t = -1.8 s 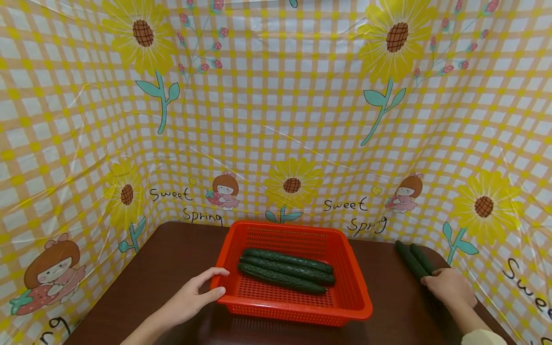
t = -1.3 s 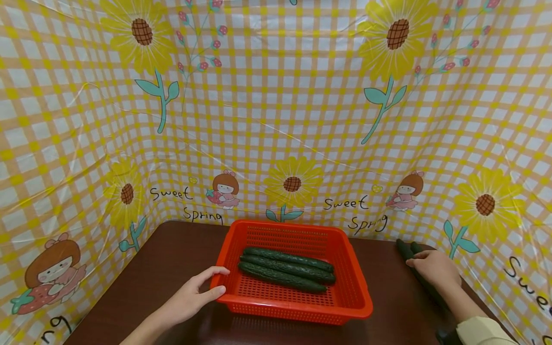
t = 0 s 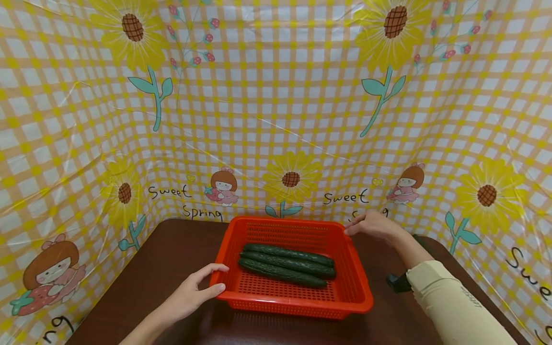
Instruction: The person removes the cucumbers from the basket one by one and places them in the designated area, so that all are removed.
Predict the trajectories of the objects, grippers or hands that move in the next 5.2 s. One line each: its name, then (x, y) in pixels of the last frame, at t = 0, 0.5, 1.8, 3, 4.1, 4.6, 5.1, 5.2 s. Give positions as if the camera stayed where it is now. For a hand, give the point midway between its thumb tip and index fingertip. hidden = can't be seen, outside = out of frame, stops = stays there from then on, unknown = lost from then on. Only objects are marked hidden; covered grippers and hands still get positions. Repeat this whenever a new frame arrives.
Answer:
dark green cucumber: (289, 253) (289, 253) (289, 253) (289, 254) (291, 251) (294, 247) (296, 240) (296, 237)
right hand: (358, 229) (334, 226) (314, 245) (314, 254) (314, 251) (318, 247) (321, 238) (322, 236)

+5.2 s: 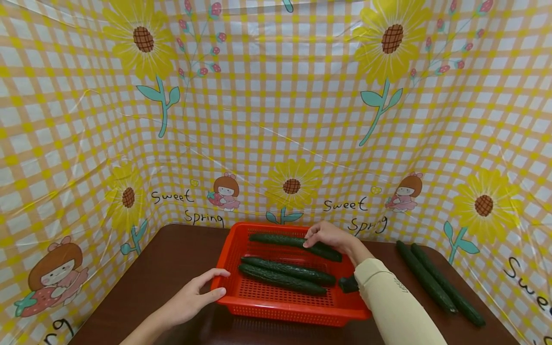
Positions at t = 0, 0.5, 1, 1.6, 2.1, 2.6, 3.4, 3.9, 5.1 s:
dark green cucumber: (296, 241) (300, 232) (308, 221) (325, 215) (344, 215) (365, 221) (390, 232) (402, 246) (415, 269)
right hand: (322, 242) (324, 233) (327, 224) (342, 218) (359, 218) (379, 225) (404, 238) (415, 250) (426, 275)

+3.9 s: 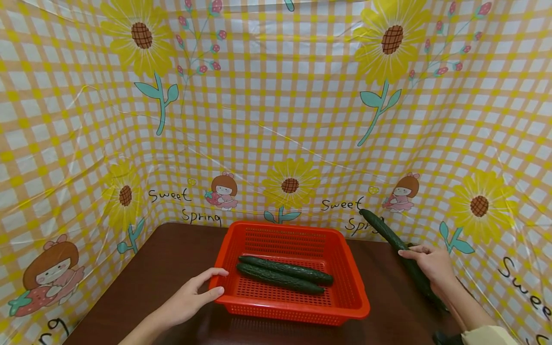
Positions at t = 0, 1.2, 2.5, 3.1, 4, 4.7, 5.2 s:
dark green cucumber: (399, 245) (412, 269) (415, 279) stops
right hand: (412, 250) (422, 274) unknown

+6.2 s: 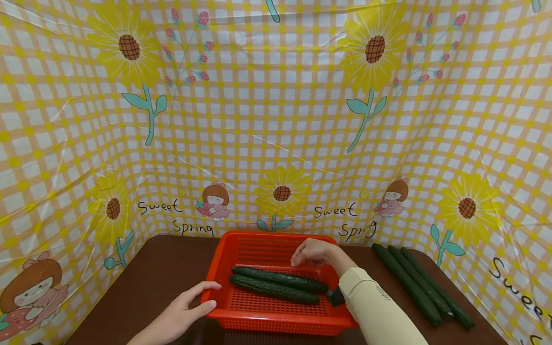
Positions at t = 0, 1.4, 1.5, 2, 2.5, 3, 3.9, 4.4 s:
dark green cucumber: (280, 279) (280, 279) (280, 279) (280, 279) (280, 279) (280, 279) (280, 273) (281, 260)
right hand: (307, 262) (306, 275) (306, 275) (305, 277) (305, 278) (306, 279) (307, 269) (307, 258)

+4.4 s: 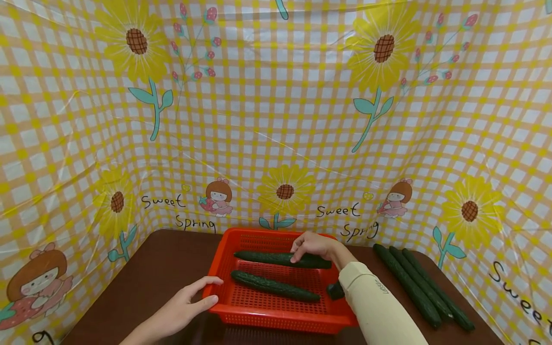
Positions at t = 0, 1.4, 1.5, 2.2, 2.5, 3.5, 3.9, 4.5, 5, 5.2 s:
dark green cucumber: (283, 259) (305, 232) (310, 230) (339, 234) (353, 239) (379, 262) (385, 270) (392, 277) stops
right hand: (308, 257) (326, 235) (329, 234) (356, 236) (368, 241) (399, 269) (404, 276) (411, 283) (409, 285) (405, 284)

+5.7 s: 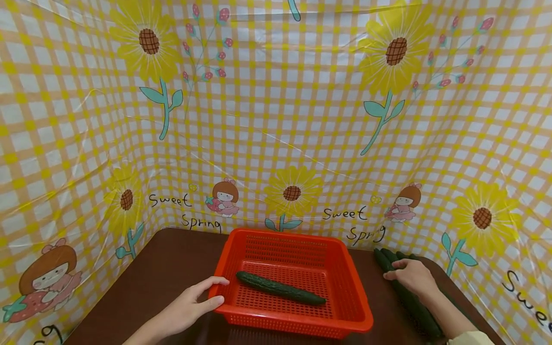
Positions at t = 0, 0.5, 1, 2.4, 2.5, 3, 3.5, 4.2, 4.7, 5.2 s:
right hand: (399, 269) (372, 251) (351, 243) (302, 255) (299, 257) (295, 267) (293, 280) (299, 286) (298, 282) (299, 282)

